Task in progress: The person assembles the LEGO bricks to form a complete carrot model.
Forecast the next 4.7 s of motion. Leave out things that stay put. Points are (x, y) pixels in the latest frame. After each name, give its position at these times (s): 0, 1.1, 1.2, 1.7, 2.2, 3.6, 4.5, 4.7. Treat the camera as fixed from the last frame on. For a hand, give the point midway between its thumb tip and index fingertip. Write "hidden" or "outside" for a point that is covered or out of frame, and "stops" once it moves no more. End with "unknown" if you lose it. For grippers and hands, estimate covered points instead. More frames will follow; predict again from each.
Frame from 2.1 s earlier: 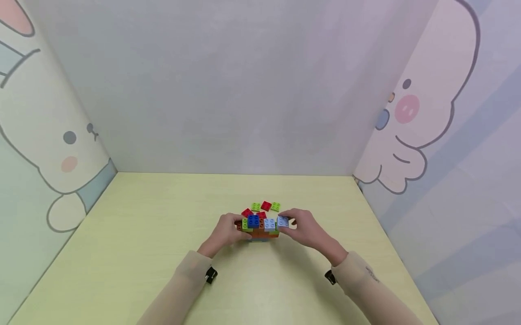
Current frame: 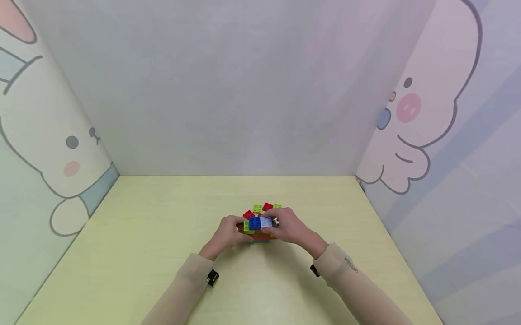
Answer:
red square brick: (268, 207) (268, 207) (268, 207) (268, 207) (268, 207) (273, 202) (273, 214) (273, 216)
right hand: (261, 228) (261, 230) (261, 229) (271, 210) (269, 209) (272, 207) (272, 219) (272, 221)

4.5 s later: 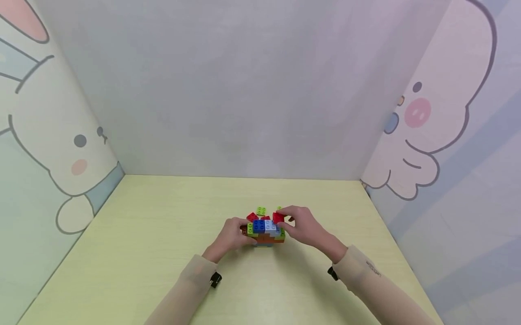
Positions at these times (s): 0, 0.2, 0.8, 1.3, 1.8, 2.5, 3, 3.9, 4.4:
right hand: (277, 222) (277, 225) (275, 228) (275, 227) (274, 228) (274, 229) (274, 229) (271, 235) (271, 238)

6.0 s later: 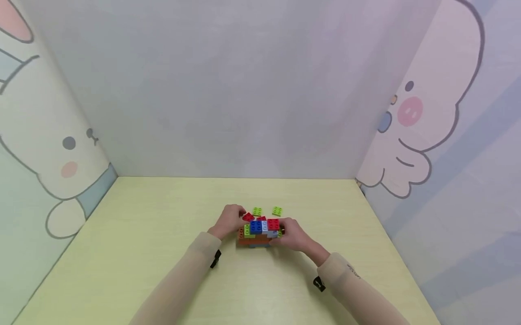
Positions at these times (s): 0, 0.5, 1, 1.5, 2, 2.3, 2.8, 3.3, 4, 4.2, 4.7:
red square brick: (248, 217) (246, 216) (239, 218) (235, 218) (245, 220) (248, 223) stops
left hand: (247, 221) (248, 221) (240, 223) (235, 221) (246, 224) (249, 227) (252, 228) (253, 228) (255, 229) (255, 230) (252, 240)

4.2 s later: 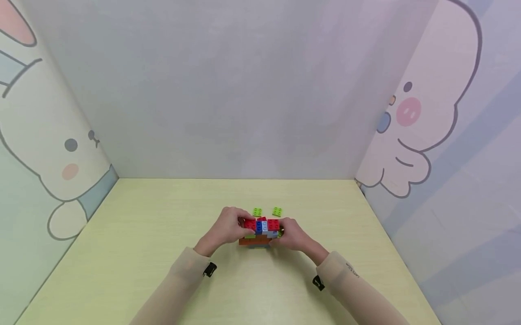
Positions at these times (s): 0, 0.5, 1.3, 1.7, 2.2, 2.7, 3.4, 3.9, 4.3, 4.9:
red square brick: (261, 218) (261, 218) (261, 218) (261, 218) (261, 220) (266, 218) (268, 209) (262, 219) (260, 224) (261, 225)
left hand: (255, 230) (252, 240) stops
right hand: (268, 239) (267, 240) (278, 228) (268, 223) (265, 224) (269, 222) (270, 213) (264, 223) (262, 228) (262, 231)

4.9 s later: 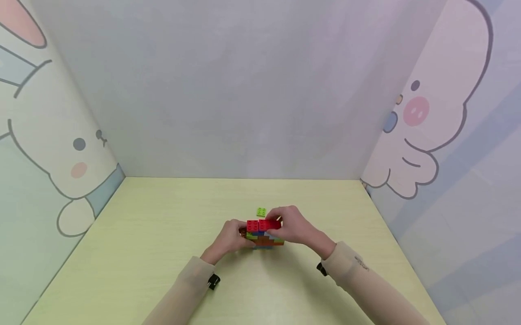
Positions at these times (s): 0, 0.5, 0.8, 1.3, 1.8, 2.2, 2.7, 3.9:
right hand: (266, 231) (266, 231) (265, 231) (265, 231) (260, 231) (259, 232) (260, 232) (283, 210)

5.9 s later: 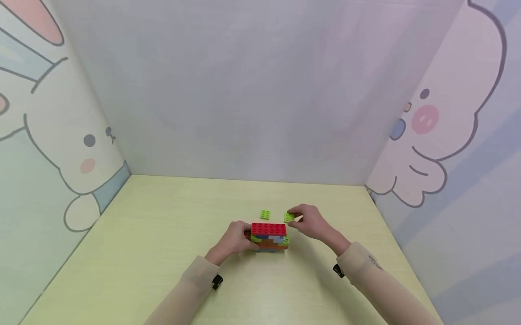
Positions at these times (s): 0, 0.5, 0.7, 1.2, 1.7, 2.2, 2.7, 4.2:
lime green square brick: (289, 218) (288, 220) (288, 223) (287, 227) stops
right hand: (288, 221) (288, 223) (287, 228) (284, 232) (284, 233) (283, 233) (283, 233) (277, 242)

